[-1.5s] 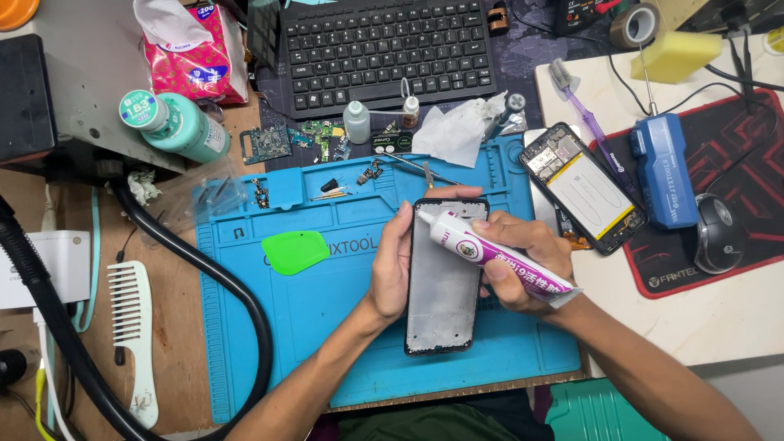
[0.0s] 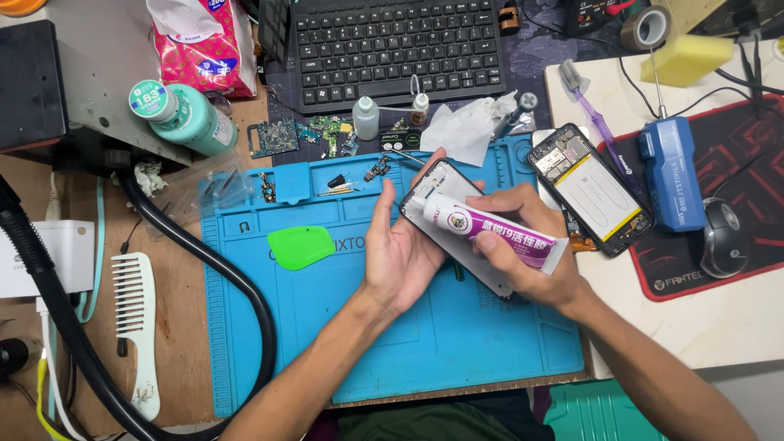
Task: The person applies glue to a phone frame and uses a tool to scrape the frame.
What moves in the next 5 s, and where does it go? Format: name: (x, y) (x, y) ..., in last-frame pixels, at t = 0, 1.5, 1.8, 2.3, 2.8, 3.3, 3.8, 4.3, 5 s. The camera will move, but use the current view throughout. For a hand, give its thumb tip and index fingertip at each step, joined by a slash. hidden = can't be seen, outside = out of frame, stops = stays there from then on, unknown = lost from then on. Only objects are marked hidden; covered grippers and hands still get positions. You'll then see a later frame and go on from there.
purple and white glue tube: (490, 230) (481, 244) (482, 245) (482, 245) (481, 246) (482, 246) (482, 247) (484, 246) (492, 237)
left hand: (382, 177)/(454, 164) (402, 191)/(455, 157) stops
right hand: (483, 236)/(480, 203) (470, 248)/(467, 223) (470, 247)/(468, 224) (469, 248)/(467, 227) (470, 249)/(466, 226) (470, 248)/(468, 227) (470, 249)/(466, 229) (471, 246)/(468, 226) (479, 237)/(480, 215)

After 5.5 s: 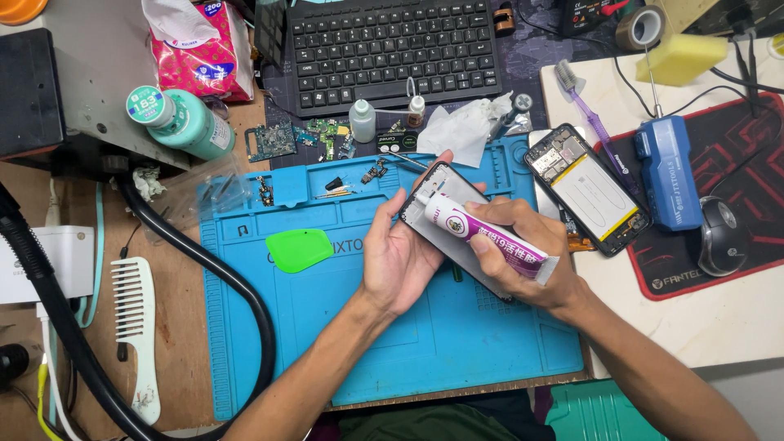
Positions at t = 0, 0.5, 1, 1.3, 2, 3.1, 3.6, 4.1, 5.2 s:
purple and white glue tube: (488, 235) (485, 238) (485, 241) (483, 242) (483, 242) (502, 221) (502, 222) (501, 224) (497, 230)
right hand: (474, 237)/(476, 214) (472, 239)/(473, 219) (470, 240)/(471, 218) (471, 241)/(467, 220) (469, 242)/(467, 221) (487, 220)/(493, 200) (488, 220)/(491, 199) (490, 222)/(492, 202) (488, 229)/(487, 209)

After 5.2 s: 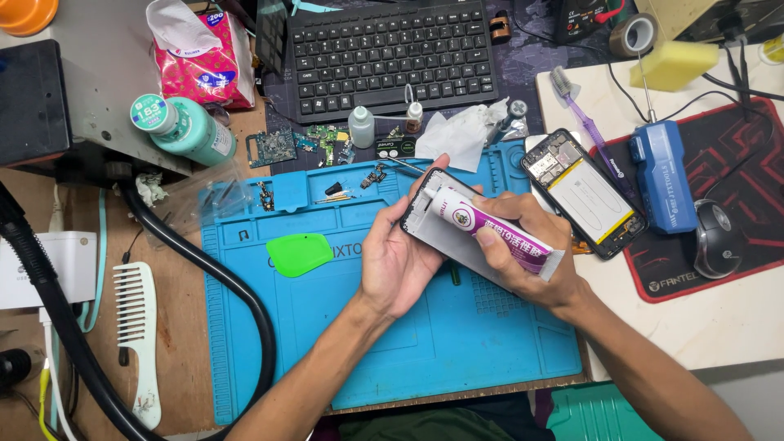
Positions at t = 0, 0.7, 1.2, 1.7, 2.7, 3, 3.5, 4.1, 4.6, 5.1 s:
purple and white glue tube: (492, 230) (493, 231) (493, 232) (492, 233) (490, 236) (488, 239) (487, 241) (523, 217) (507, 221) (505, 225)
right hand: (483, 230)/(482, 210) (482, 231)/(485, 213) (481, 232)/(484, 214) (480, 232)/(480, 211) (477, 237)/(478, 217) (475, 239)/(474, 218) (474, 239)/(473, 221) (515, 219)/(514, 189) (497, 223)/(502, 197) (495, 225)/(500, 203)

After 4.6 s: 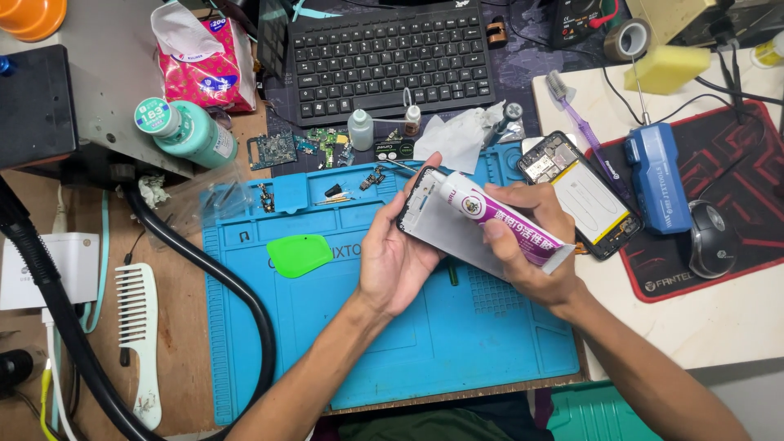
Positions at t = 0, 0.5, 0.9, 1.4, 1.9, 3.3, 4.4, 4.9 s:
black and silver phone frame: (469, 228) (471, 230) (472, 231) (472, 231) (472, 232) (471, 232) (433, 188) (446, 207)
purple and white glue tube: (502, 220) (500, 224) (501, 224) (500, 225) (498, 226) (494, 232) (540, 186) (550, 201)
left hand: (399, 194)/(437, 157) (404, 198)/(438, 158) (405, 199)/(440, 159) (405, 200)/(440, 160) (406, 200)/(444, 159) (406, 198)/(445, 158) (327, 181)/(366, 159) (378, 192)/(450, 177)
right hand: (493, 223)/(498, 196) (490, 224)/(495, 203) (490, 223)/(495, 205) (491, 224)/(495, 203) (487, 224)/(489, 205) (484, 231)/(487, 213) (551, 174)/(524, 161) (563, 193)/(535, 181)

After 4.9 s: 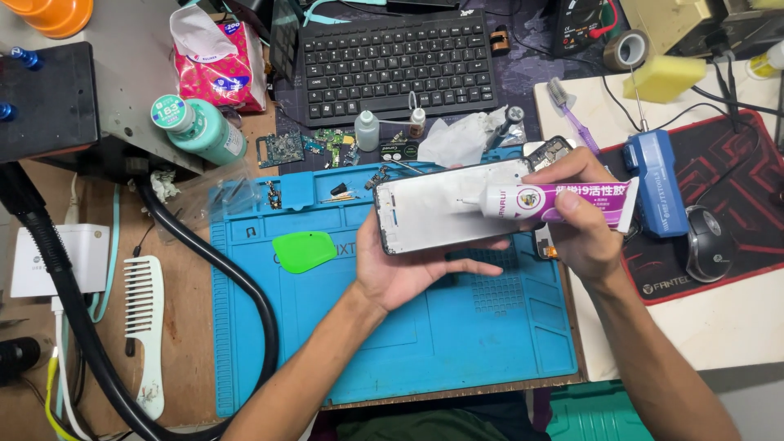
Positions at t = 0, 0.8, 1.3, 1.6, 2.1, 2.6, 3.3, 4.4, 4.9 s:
black and silver phone frame: (453, 206) (458, 183) (496, 205) (498, 205) (497, 203) (494, 198) (491, 192) (457, 179) (458, 183)
purple and white glue tube: (554, 202) (481, 198) (511, 235) (506, 240) (503, 236) (503, 237) (517, 235) (506, 228) (510, 238)
left hand: (389, 190)/(458, 177) (410, 155)/(452, 132) (451, 173)/(509, 152) (452, 179)/(506, 157) (452, 177)/(505, 155) (454, 173)/(508, 150) (445, 171)/(501, 139) (436, 140)/(472, 158) (447, 137)/(488, 171)
right hand: (567, 194)/(539, 183) (468, 211)/(468, 174) (491, 241)/(494, 208) (486, 244)/(490, 221) (483, 236)/(488, 219) (487, 243)/(499, 221) (503, 237)/(510, 218) (483, 236)/(497, 204) (489, 239)/(500, 211)

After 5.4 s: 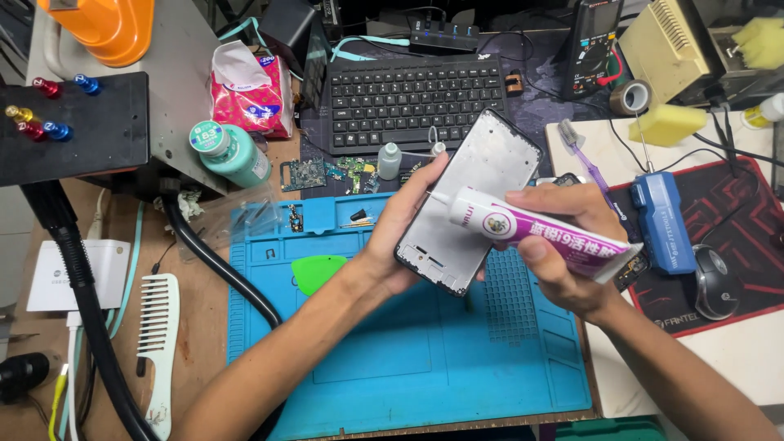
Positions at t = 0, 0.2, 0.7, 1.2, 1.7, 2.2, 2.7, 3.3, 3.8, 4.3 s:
purple and white glue tube: (539, 233) (526, 231) (513, 277) (508, 275) (505, 272) (506, 272) (509, 269) (511, 271) (517, 267) (519, 265)
left hand: (456, 149)/(499, 197) (449, 150)/(497, 193) (452, 154)/(489, 182) (448, 154)/(490, 184) (447, 154)/(489, 183) (449, 152)/(494, 180) (450, 150)/(492, 177) (449, 155)/(491, 181) (451, 157)/(497, 185) (449, 155)/(500, 187)
right hand: (526, 233)/(523, 195) (513, 233)/(508, 197) (492, 278)/(488, 244) (486, 281)/(478, 245) (484, 276)/(476, 243) (486, 275)/(476, 243) (488, 271)/(480, 238) (488, 273)/(478, 240) (495, 270)/(485, 237) (494, 267)/(487, 237)

